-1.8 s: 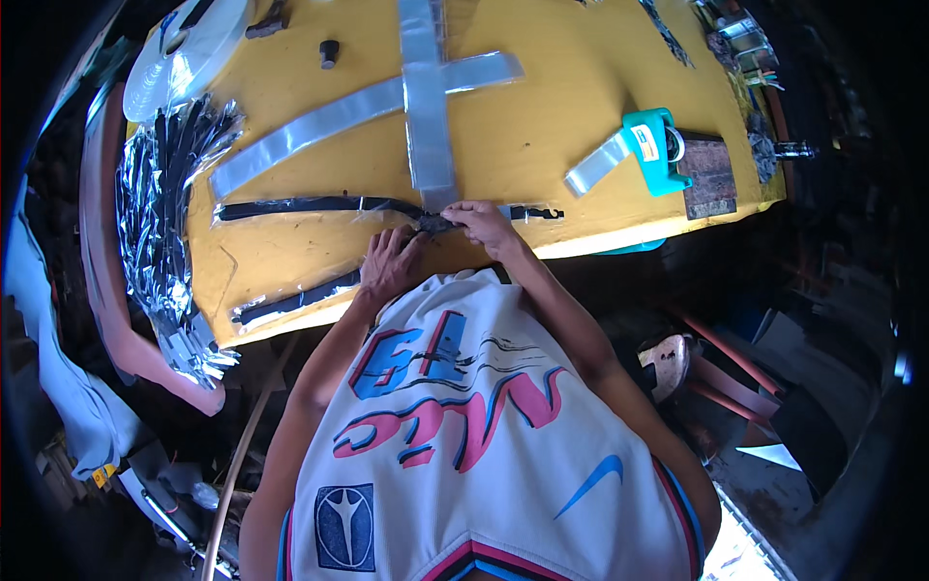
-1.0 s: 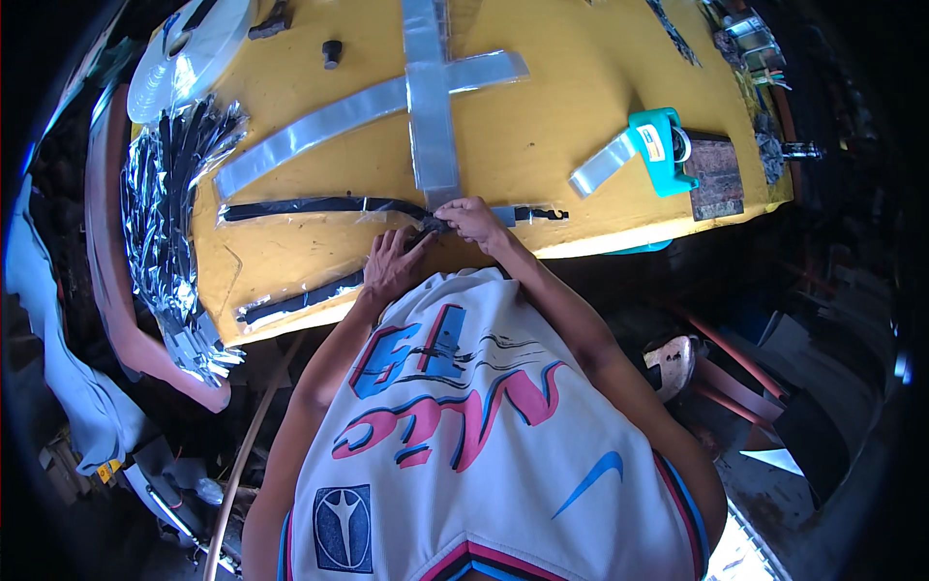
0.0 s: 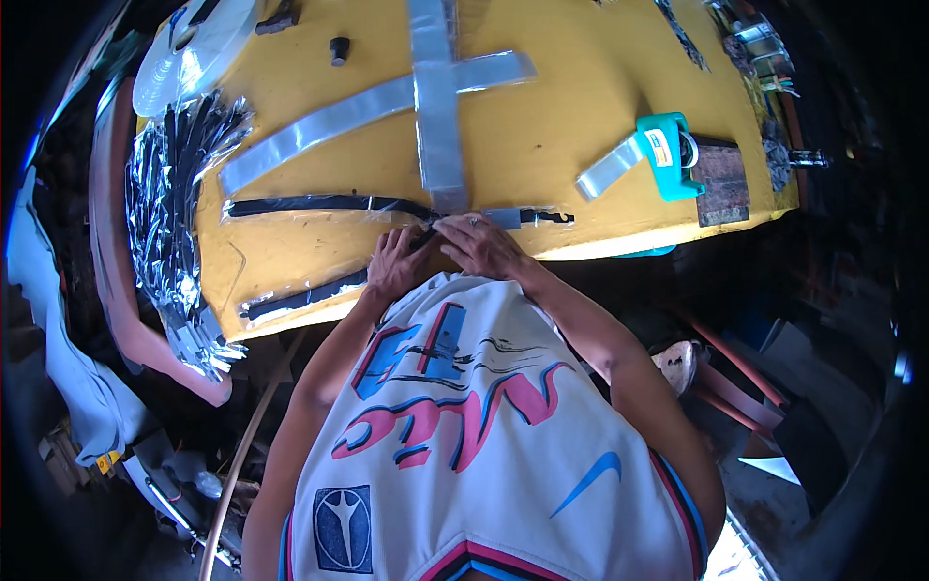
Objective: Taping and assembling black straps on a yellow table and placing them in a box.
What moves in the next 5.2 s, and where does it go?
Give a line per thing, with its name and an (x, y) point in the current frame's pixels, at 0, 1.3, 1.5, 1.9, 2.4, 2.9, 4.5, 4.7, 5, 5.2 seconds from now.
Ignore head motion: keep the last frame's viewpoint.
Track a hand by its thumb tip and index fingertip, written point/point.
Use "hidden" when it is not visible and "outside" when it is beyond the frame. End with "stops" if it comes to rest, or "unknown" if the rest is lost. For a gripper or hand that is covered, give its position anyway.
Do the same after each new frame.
black Y-shaped strap in clear plastic sleeves: (422, 219) (431, 223) (428, 224) (421, 228) (437, 213) (439, 210) (432, 214) stops
left hand: (427, 264)/(439, 235) (425, 248)/(429, 216) (424, 246)/(430, 214) (418, 231)/(412, 230) (430, 218)/(426, 198) (423, 246)/(435, 223) (417, 244)/(425, 222) stops
right hand: (445, 252)/(437, 225) (500, 233)/(491, 218) (505, 223)/(493, 213) (506, 216)/(496, 208) (517, 198)/(519, 183) (680, 225)/(682, 222) (683, 194)/(689, 185) (680, 193)/(690, 181) (678, 204)/(694, 197) (657, 216)/(657, 216)

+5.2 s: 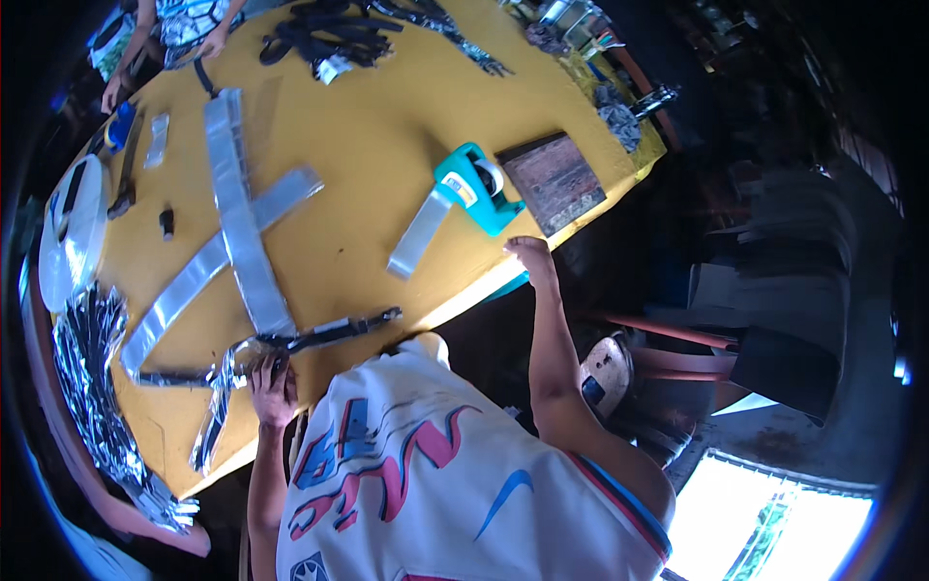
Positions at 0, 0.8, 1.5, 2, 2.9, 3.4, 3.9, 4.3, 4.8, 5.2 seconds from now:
left hand: (288, 375)/(285, 357) (303, 376)/(294, 347) (304, 371)/(289, 348) (301, 374)/(286, 349) (301, 375)/(295, 350) (301, 376)/(298, 352) (301, 374)/(295, 351) (313, 372)/(294, 337) (313, 367)/(291, 337) (300, 343)/(316, 356)
right hand: (501, 246)/(504, 245) (301, 317)/(302, 313) (300, 320)/(298, 321) (301, 329)/(296, 332) (299, 330)/(297, 334) (296, 326)/(295, 317) (289, 330)/(276, 296) (321, 307)/(324, 277) (369, 327)/(364, 310) (366, 343)/(358, 337)

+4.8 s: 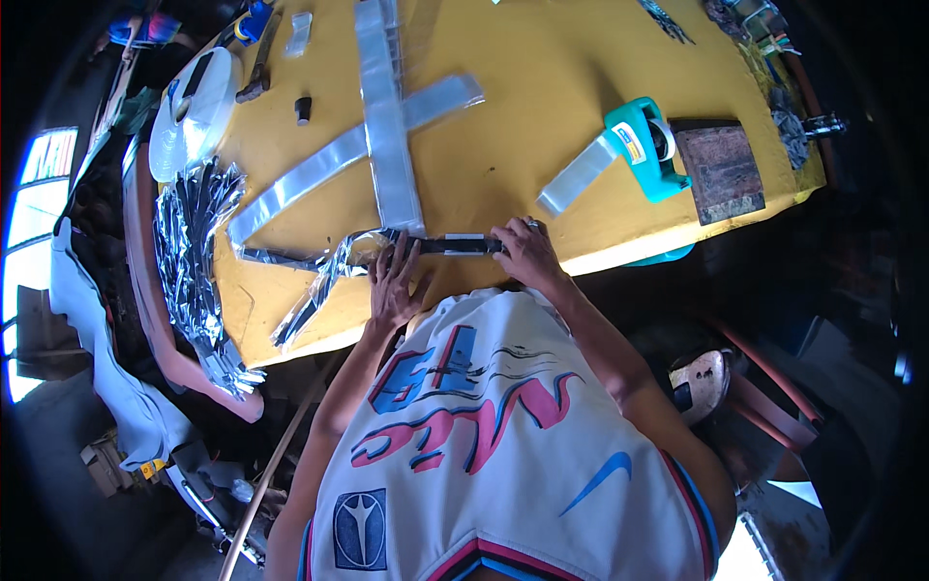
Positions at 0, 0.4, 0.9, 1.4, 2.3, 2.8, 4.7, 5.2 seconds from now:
black Y-shaped strap in clear plastic sleeves: (409, 244) (404, 252) (322, 309) (143, 464) (110, 323) (198, 305) hidden hidden
left hand: (428, 278)/(414, 242) (422, 251)/(435, 267) (319, 316)/(324, 283) (130, 523)/(114, 502) (113, 349)/(120, 336) (212, 347)/(219, 350) (349, 263)/(342, 255) (384, 262)/(378, 255)
right hand: (498, 255)/(499, 237) (492, 270)/(485, 262) (464, 351)/(417, 303) (454, 251)/(441, 218) (358, 257)/(364, 234) (359, 242)/(362, 221) unknown

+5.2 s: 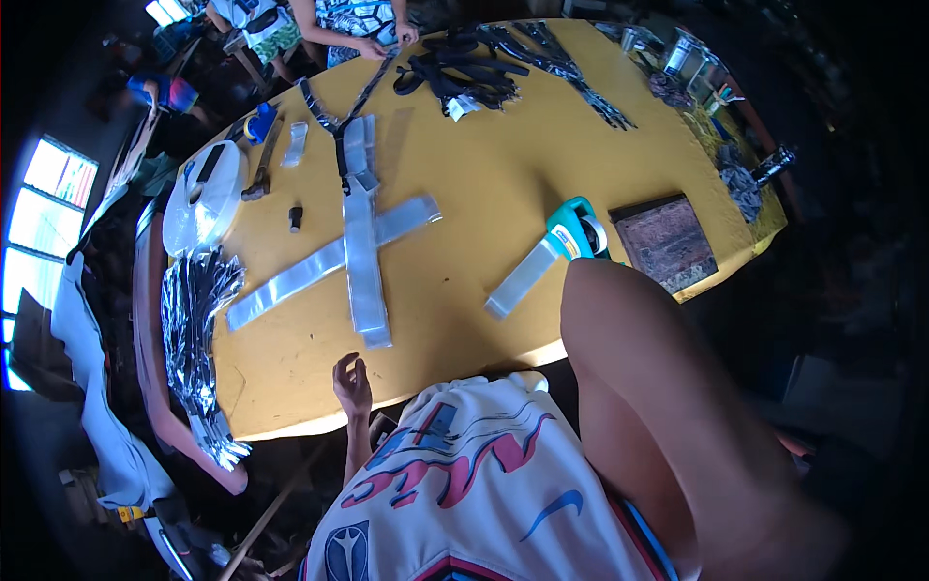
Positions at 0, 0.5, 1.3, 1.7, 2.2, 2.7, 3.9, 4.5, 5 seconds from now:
left hand: (358, 360)/(354, 354) (308, 570)/(388, 512) (282, 486)/(320, 464) (338, 344)/(367, 310) (385, 436)/(400, 427) (454, 472)/(466, 475) (446, 435)/(451, 438) (448, 436)/(457, 438) (444, 426)/(431, 439)

